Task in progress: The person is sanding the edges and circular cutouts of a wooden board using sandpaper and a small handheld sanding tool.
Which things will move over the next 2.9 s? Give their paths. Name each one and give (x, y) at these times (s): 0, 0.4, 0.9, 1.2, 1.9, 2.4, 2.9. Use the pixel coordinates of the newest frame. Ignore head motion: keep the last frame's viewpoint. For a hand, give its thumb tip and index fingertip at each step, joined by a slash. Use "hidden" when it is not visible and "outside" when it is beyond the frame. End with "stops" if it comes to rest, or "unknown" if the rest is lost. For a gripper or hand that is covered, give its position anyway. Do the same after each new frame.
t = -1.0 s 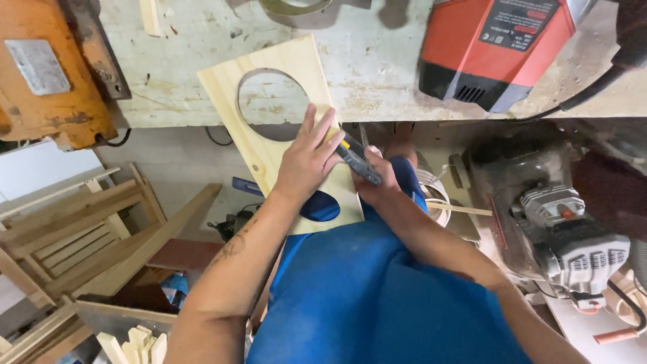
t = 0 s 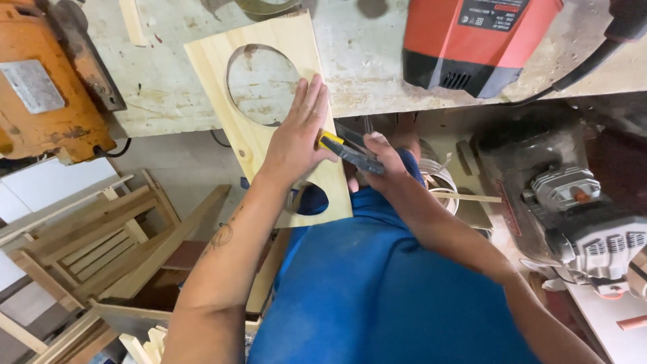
wooden board with two round cutouts: (265, 138) (267, 116) (268, 119) (271, 118) (270, 120) (261, 105) (270, 104)
grey bar clamp with yellow pads: (351, 155) (358, 139) (351, 142) (351, 143) (348, 142) (347, 136) (350, 141)
left hand: (342, 159)/(326, 87) (322, 124)/(331, 57) (327, 132)/(348, 86) (336, 138)/(339, 126) (336, 140)/(337, 126) (327, 139)/(334, 108) (323, 131)/(327, 132)
right hand: (352, 160)/(364, 136) (372, 130)/(377, 137) (354, 139)/(353, 134) (354, 121)/(354, 122) (343, 121)/(354, 121) (351, 122)/(359, 112) (337, 124)/(352, 114)

